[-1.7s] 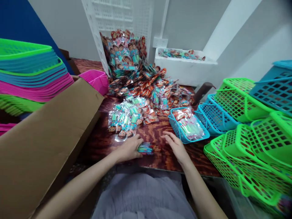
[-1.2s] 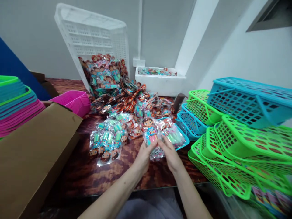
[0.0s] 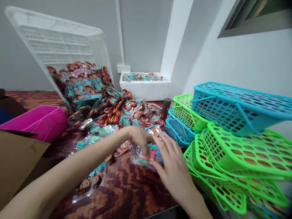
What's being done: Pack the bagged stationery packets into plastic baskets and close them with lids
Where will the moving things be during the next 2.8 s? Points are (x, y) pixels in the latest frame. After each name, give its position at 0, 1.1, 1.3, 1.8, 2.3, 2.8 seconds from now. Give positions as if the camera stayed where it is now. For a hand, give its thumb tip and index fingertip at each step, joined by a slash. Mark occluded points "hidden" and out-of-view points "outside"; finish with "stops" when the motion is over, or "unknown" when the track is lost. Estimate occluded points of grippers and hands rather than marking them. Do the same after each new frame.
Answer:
stack of bagged stationery packets: (149, 153) (151, 138) (149, 140) (142, 150) (142, 152) (148, 151)
blue plastic basket with handles: (157, 146) (157, 146) (157, 146) (148, 155) stops
left hand: (147, 157)/(161, 147) (148, 136)/(145, 127) (144, 142)/(139, 136) (145, 156)/(148, 146) (143, 153)/(145, 149) (152, 158)/(150, 145)
right hand: (154, 162)/(153, 143) (159, 134)/(158, 127) (156, 138)/(154, 131) (153, 142)/(153, 136) (149, 148)/(151, 139) (154, 147)/(149, 140)

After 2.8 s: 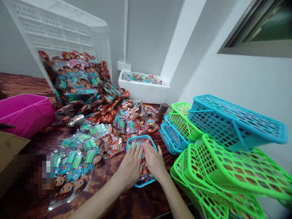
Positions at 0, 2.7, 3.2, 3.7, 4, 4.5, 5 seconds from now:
stack of bagged stationery packets: (143, 158) (123, 178) (123, 178) hidden hidden hidden hidden
blue perforated plastic lid: hidden hidden hidden (118, 192) (146, 158) stops

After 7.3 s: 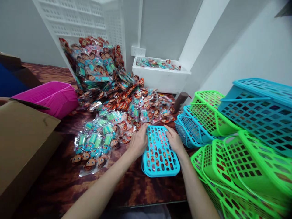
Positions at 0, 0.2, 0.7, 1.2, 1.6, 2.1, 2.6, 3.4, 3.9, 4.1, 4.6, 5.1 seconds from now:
blue plastic basket with handles: (159, 155) (159, 155) (159, 155) (159, 155) (159, 155) (157, 156) (153, 160) (153, 164) (153, 164) (153, 164) (153, 163) (151, 156)
blue perforated plastic lid: (160, 150) (160, 152) (159, 153) (158, 153) (158, 153) (158, 152) (154, 156) (153, 160) (153, 162) (153, 160) (155, 159) (153, 150)
left hand: (145, 135)/(149, 127) (143, 134)/(143, 132) (143, 135)/(144, 135) (147, 138)/(151, 134) (153, 185)/(161, 171) (161, 185)/(166, 171) (165, 137)/(168, 133) (162, 130)/(159, 135) (162, 132)/(158, 134) (160, 131)/(157, 133) (155, 129)/(152, 130) (146, 130)/(143, 130)
right hand: (167, 131)/(163, 125) (166, 132)/(164, 126) (167, 134)/(164, 127) (167, 136)/(165, 128) (165, 137)/(162, 128) (172, 151)/(171, 145) (169, 150)/(168, 150) (170, 153)/(168, 151) (170, 155)/(166, 146) (170, 156)/(166, 147) (152, 196)/(148, 181) (163, 182)/(157, 173)

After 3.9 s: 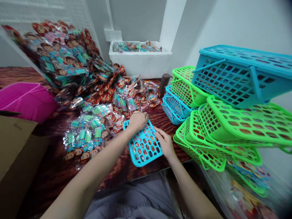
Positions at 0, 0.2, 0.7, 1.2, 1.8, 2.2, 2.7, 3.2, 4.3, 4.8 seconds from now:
blue plastic basket with handles: (143, 145) (143, 145) (143, 143) (141, 138) (138, 134) (139, 128) (138, 126) (137, 128) (139, 131) (143, 130)
blue perforated plastic lid: (143, 142) (143, 140) (143, 139) (141, 132) (138, 129) (139, 125) (138, 122) (136, 124) (140, 127) (144, 126)
left hand: (148, 114)/(146, 118) (146, 114)/(144, 117) (141, 113)/(139, 115) (133, 116)/(131, 116) (122, 120)/(125, 116) (121, 122)/(122, 116) (122, 122)/(123, 120) (119, 126)/(118, 125) (129, 122)/(125, 127) (131, 123)/(128, 128)
right hand: (156, 132)/(153, 126) (156, 133)/(153, 127) (143, 167)/(138, 157) (153, 155)/(146, 149) (142, 146)/(137, 137) (129, 141)/(123, 136) (127, 141)/(122, 136) (129, 147)/(120, 141) (150, 130)/(154, 122) (154, 120)/(153, 114)

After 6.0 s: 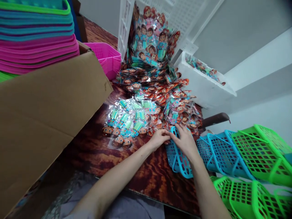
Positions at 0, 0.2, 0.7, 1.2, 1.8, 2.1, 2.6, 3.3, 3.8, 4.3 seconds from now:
blue plastic basket with handles: (178, 155) (179, 155) (180, 155) (177, 154) (177, 154) (178, 153) (179, 155) (181, 156) (184, 157) (184, 157)
left hand: (174, 137)/(171, 137) (175, 137)/(171, 137) (174, 136)/(169, 132) (172, 132)/(171, 124) (168, 128)/(170, 128) (170, 128)/(168, 131) (169, 129)/(167, 133) (174, 130)/(171, 131) (176, 140)/(172, 145) (179, 147)/(173, 150)
right hand: (170, 132)/(174, 124) (173, 132)/(175, 124) (175, 132)/(176, 124) (176, 133)/(175, 125) (172, 136)/(173, 126) (172, 136)/(173, 126) (171, 137)/(172, 126) (177, 144)/(175, 133) (194, 146)/(192, 139) (197, 148)/(191, 151)

